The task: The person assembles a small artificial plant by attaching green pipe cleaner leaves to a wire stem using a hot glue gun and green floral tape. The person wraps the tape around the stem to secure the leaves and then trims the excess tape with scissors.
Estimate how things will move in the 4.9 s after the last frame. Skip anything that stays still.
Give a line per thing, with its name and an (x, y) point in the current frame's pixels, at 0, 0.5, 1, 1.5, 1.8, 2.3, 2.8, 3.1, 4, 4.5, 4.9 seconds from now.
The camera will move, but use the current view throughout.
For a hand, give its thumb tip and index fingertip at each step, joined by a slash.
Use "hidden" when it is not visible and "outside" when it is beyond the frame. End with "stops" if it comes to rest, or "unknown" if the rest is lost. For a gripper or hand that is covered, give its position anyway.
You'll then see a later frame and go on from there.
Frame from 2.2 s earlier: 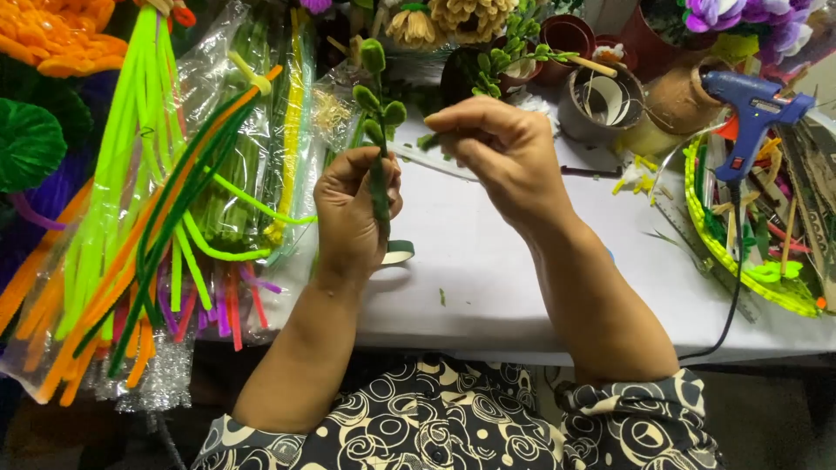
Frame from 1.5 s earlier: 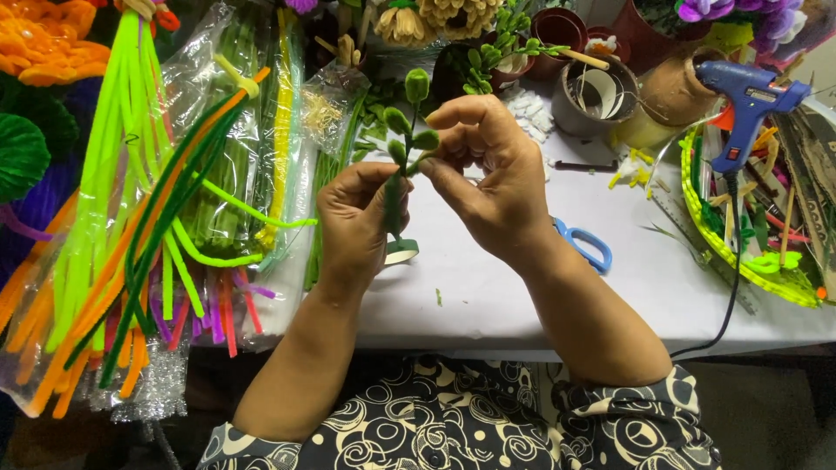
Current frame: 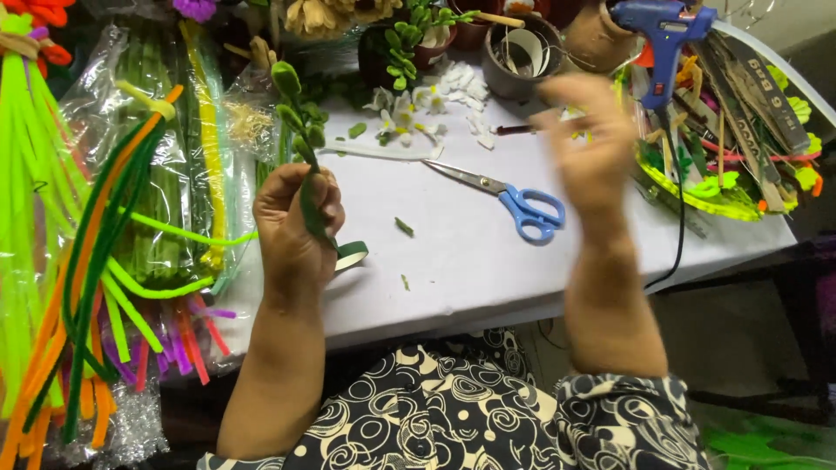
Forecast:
wire stem with green pipe cleaner leaves: (304, 133) (304, 137) (311, 136) (323, 137) (327, 138) (330, 138) (332, 138) (335, 139) (328, 148) (308, 151) (319, 147)
blue hot glue gun: (664, 31) (676, 30) (577, 165) (425, 212) (419, 208) (413, 206) (404, 211) (405, 209) (708, 24) (663, 23) (643, 32)
left hand: (316, 180)/(313, 181) (317, 183)/(315, 184) (319, 180)/(316, 180) (328, 180)/(329, 180) (330, 180)/(330, 181) (332, 179)/(330, 181) (332, 180)/(330, 181) (334, 179)/(334, 181) (328, 192)/(327, 191) (316, 195)/(313, 193) (324, 186)/(326, 184)
right hand: (541, 109)/(543, 85) (662, 62)/(667, 69) (571, 207)/(562, 163) (436, 236)/(421, 241) (436, 233)/(424, 237) (437, 231)/(428, 236) (434, 232)/(427, 240) (439, 228)/(430, 242) (696, 52)/(716, 45) (657, 39)/(655, 50) (457, 192)/(440, 179)

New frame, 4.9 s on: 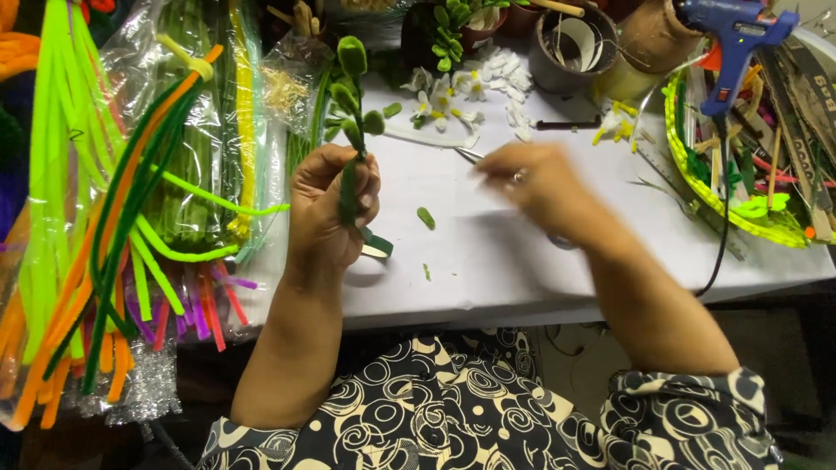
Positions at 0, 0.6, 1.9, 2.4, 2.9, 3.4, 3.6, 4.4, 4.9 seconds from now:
wire stem with green pipe cleaner leaves: (359, 124) (366, 124) (393, 127) (397, 129) (399, 126) (393, 123) (375, 118) (378, 118) (396, 120)
small green pipe cleaner leaf: (426, 218) hidden (397, 150) (397, 148) (399, 145) (397, 139) (382, 134) (385, 125) (400, 127)
roll of green floral tape: (375, 247) (375, 247) (375, 247) (375, 247) (375, 247) (375, 247) (375, 247) (390, 233) (424, 229)
left hand: (360, 166)/(362, 163) (364, 166)/(366, 165) (385, 162)/(382, 163) (388, 165)/(384, 163) (387, 160)/(386, 159) (383, 155)/(383, 157) (369, 150)/(372, 152) (361, 139)/(365, 146) (380, 142)/(376, 142)
right hand: (491, 185)/(475, 170) (434, 128)/(417, 126) (403, 148)/(414, 138) (401, 150)/(413, 141) (399, 149)/(414, 136) (395, 148)/(417, 130) (391, 158)/(405, 140) (380, 177)/(385, 160) (399, 155)/(398, 160)

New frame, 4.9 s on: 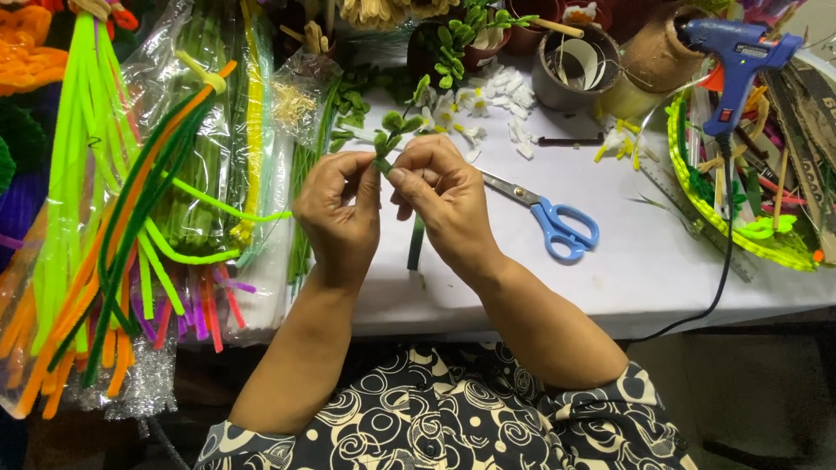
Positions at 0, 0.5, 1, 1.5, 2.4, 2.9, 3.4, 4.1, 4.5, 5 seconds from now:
wire stem with green pipe cleaner leaves: (392, 137) (386, 135) (387, 138) (425, 205) (382, 163) (382, 167) (394, 207) (389, 161) (399, 193) (388, 152)
roll of green floral tape: (417, 243) (421, 240) (427, 235) (433, 233) (443, 231) (450, 230) (428, 259) (444, 226) (421, 254) hidden
left hand: (376, 157)/(373, 157) (380, 158)/(386, 163) (388, 170)/(395, 177) (417, 230)/(441, 234) (406, 178)/(364, 116) (411, 192)/(375, 101) (413, 233)/(407, 123) (406, 183)/(317, 82) (409, 211)/(382, 91) (395, 178)/(297, 108)
right hand: (393, 170)/(393, 175) (404, 163)/(406, 168) (393, 170)/(397, 167) (417, 240)/(421, 223) (401, 194)/(405, 191) (407, 200)/(410, 205) (417, 240)/(410, 244) (401, 195)/(402, 192) (414, 226)/(412, 226) (403, 186)/(405, 183)

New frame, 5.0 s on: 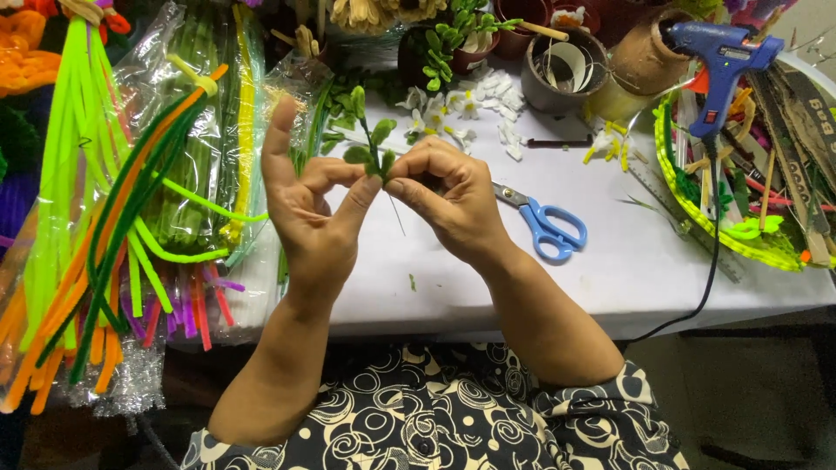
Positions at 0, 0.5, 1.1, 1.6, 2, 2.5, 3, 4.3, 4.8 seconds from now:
wire stem with green pipe cleaner leaves: (372, 150) (383, 141) (377, 145) (387, 144) (384, 142) (381, 144) (404, 155) (403, 189) (398, 176)
roll of green floral tape: hidden hidden hidden hidden hidden (429, 218) hidden (437, 257) (413, 240)
left hand: (380, 176)/(282, 107) (401, 191)/(390, 168) (374, 172)/(375, 178) (377, 174)/(380, 180) (369, 172)/(372, 175) (365, 169)/(365, 171) (383, 188)/(386, 192) (393, 206)/(396, 210) (382, 197)/(387, 200)
right hand: (388, 184)/(389, 181) (392, 171)/(395, 177) (390, 175)/(388, 172) (397, 167)/(400, 145) (390, 171)/(381, 151) (392, 168)/(392, 150) (408, 156)/(409, 165) (401, 198)/(399, 195) (402, 188)/(400, 185)

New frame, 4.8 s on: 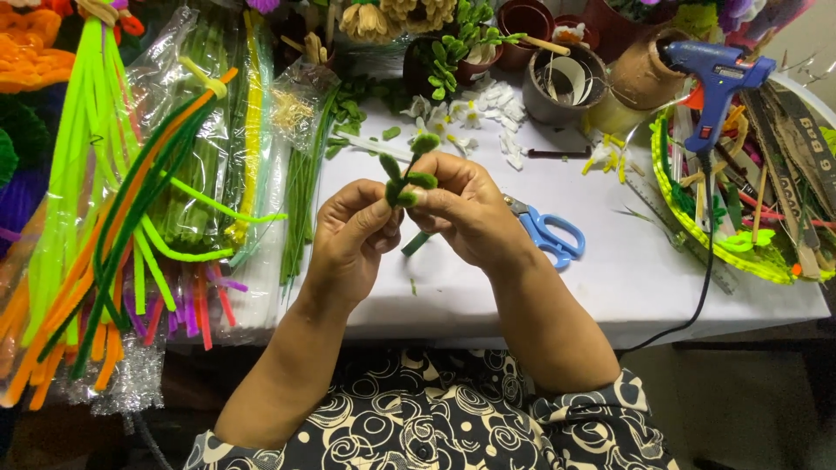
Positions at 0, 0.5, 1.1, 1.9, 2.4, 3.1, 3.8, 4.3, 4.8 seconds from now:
wire stem with green pipe cleaner leaves: (404, 180) (408, 180) (385, 156) (373, 167) (378, 155) (373, 163) (383, 83) (389, 73) (394, 59)
roll of green floral tape: (417, 243) (428, 267) (431, 253) (423, 252) (428, 247) (420, 257) (428, 210) (440, 173) (451, 191)
left hand: (388, 200)/(392, 203) (396, 202)/(398, 207) (391, 182)/(390, 172) (382, 183)/(392, 185) (394, 195)/(391, 169) (392, 189)/(391, 181) (394, 109)/(392, 118) (400, 97)/(389, 94) (409, 84)/(390, 90)
right hand: (408, 192)/(406, 189) (401, 198)/(402, 188) (393, 181)/(395, 183) (396, 202)/(395, 202) (390, 191)/(394, 188) (392, 200)/(391, 206) (410, 115)/(406, 115) (433, 124)/(412, 115) (422, 106)/(418, 113)

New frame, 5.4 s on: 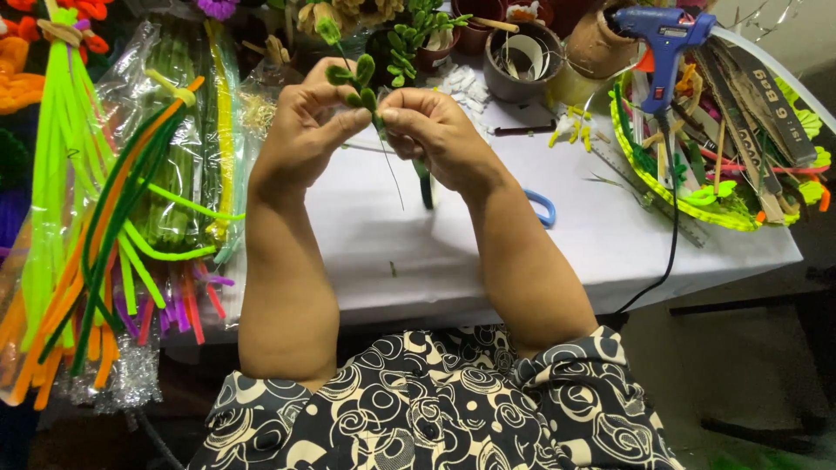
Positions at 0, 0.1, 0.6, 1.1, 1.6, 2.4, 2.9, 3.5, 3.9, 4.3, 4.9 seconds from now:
wire stem with green pipe cleaner leaves: (359, 86) (360, 91) (356, 93) (364, 80) (366, 81) (372, 69) (370, 70) (365, 65) (347, 48) (351, 51) (361, 65)
roll of green floral tape: (425, 185) (406, 204) (401, 199) (405, 181) (408, 164) (421, 186) (440, 193) (413, 174) (407, 180) (380, 161) (395, 175)
left hand: (374, 114)/(371, 116) (374, 124)/(377, 118) (373, 123)/(373, 126) (379, 102)/(369, 112) (385, 107)/(381, 100) (375, 91)/(369, 90) (372, 92)/(368, 96) (357, 82)/(359, 90) (327, 62)/(330, 75) (329, 65)/(331, 74) (355, 87)/(353, 93)
right hand: (382, 113)/(386, 130) (386, 125)/(388, 135) (383, 133)/(386, 140) (385, 105)/(392, 107) (389, 111)/(395, 122) (387, 100)/(382, 99) (387, 103)/(382, 104) (403, 130)/(381, 117) (378, 151)/(370, 122) (364, 141)/(360, 132) (368, 117)/(364, 113)

